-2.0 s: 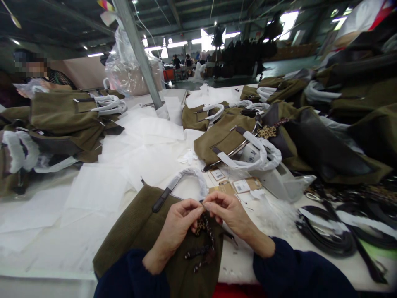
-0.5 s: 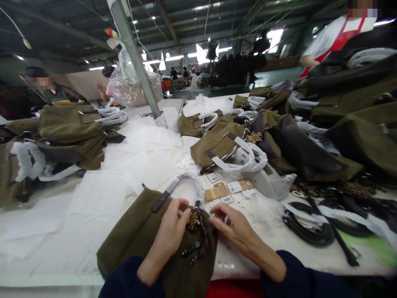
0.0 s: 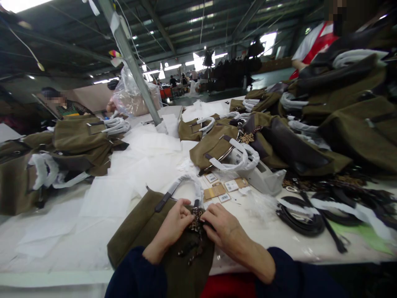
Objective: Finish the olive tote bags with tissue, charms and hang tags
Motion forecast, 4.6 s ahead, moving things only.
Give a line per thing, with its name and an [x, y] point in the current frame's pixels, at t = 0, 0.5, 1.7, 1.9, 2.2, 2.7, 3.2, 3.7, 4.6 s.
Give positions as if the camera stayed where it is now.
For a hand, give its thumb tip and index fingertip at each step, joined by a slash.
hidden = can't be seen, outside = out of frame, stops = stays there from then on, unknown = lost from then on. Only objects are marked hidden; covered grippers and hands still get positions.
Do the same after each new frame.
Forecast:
leopard-print bag charm: [195, 231] [190, 234] [185, 240] [185, 239] [181, 241] [181, 241] [187, 232] [188, 232] hidden
white tissue sheet: hidden hidden hidden hidden hidden hidden [157, 174] [158, 177] [176, 281]
left hand: [196, 215]/[192, 206] [189, 211]/[190, 214] [189, 226]/[186, 231] [190, 229]/[188, 231] [184, 232]/[186, 225] [184, 232]/[185, 231] [183, 233]/[187, 233] [186, 232]/[190, 232] unknown
right hand: [206, 227]/[203, 224] [191, 230]/[188, 225] [194, 246]/[190, 248] [194, 242]/[191, 244] [189, 240]/[190, 245] [189, 232]/[188, 230] [169, 183]/[164, 175] [165, 185]/[167, 181] [215, 289]/[214, 281]

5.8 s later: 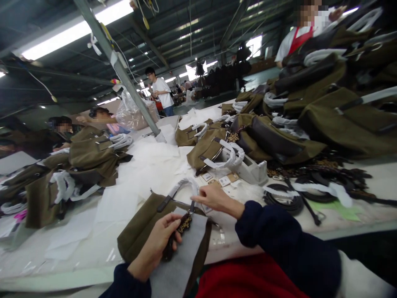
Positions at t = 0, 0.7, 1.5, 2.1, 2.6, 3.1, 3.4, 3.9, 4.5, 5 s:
olive tote bag: [163, 232] [171, 214] [168, 212] [167, 215] stops
leopard-print bag charm: [182, 226] [189, 214] [190, 218] [181, 218] hidden hidden hidden hidden hidden hidden
white tissue sheet: [180, 257] [183, 241] [178, 238] [169, 238] [167, 236] [161, 239] [162, 238] [162, 243] [159, 240] [160, 238]
left hand: [183, 219]/[184, 221] [190, 208]/[189, 210] [190, 215]/[190, 216] [183, 221]/[188, 216] [182, 226]/[188, 226] [192, 238]/[198, 223] [188, 234]/[192, 221] [188, 235]/[193, 223] [186, 234]/[194, 221] [185, 220]/[188, 219]
right hand: [191, 202]/[201, 206] [205, 182]/[206, 193] unknown

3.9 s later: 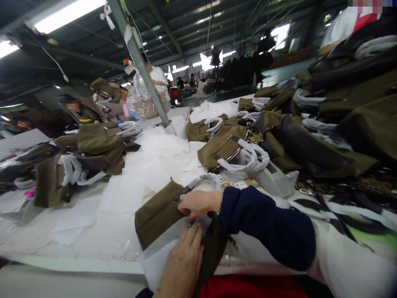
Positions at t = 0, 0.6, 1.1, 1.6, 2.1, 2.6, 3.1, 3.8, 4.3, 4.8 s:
white tissue sheet: [169, 251] [166, 249] [167, 246] [170, 247] [169, 249] [169, 249] [168, 254] hidden hidden [195, 229]
left hand: [197, 246]/[203, 231] [195, 243]/[205, 230] [195, 228]/[199, 227] [195, 228]/[200, 231] [196, 234]/[204, 228] [201, 237]/[208, 230] [201, 239]/[205, 229] unknown
right hand: [191, 223]/[187, 215] [198, 224]/[202, 226] [199, 225]/[201, 228] [212, 241]/[203, 230] [211, 243]/[200, 227] [212, 239]/[203, 225] [209, 242]/[203, 228] [308, 172]/[301, 173] [287, 170]/[290, 174] [301, 184]/[308, 191]

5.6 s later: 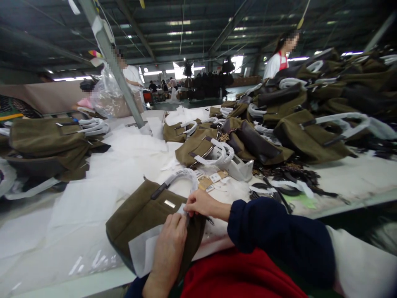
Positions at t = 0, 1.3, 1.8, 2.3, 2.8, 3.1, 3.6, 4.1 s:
white tissue sheet: [154, 243] [153, 243] [153, 243] [152, 241] [152, 241] [165, 234] [168, 247] [167, 249]
left hand: [184, 224]/[188, 221] [182, 225]/[189, 221] [183, 223]/[189, 221] [183, 224]/[189, 221] [182, 222]/[184, 216] [162, 231]/[160, 228] [158, 254]/[159, 259] [161, 253]/[158, 251]
right hand: [185, 210]/[190, 214] [190, 215]/[183, 213] [188, 213]/[182, 211] [191, 207]/[184, 211] [184, 209]/[173, 210] [174, 228]/[172, 216] [175, 225]/[175, 223] [177, 224]/[169, 223]

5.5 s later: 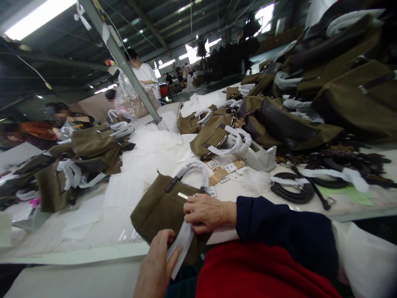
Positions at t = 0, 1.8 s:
right hand: [192, 229]/[193, 222] [264, 274]/[268, 278]

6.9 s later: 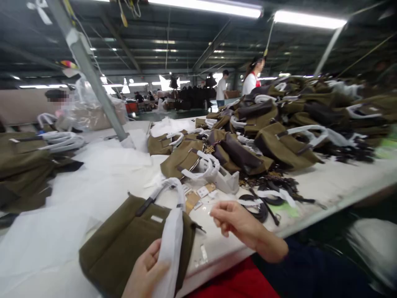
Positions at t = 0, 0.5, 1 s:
white tissue sheet: [170, 250] [169, 263] [162, 263]
left hand: [173, 261]/[172, 242] [175, 262]/[174, 243] [168, 257]/[167, 236]
right hand: [213, 213]/[217, 218] [172, 257]/[183, 255] [187, 248]/[184, 240]

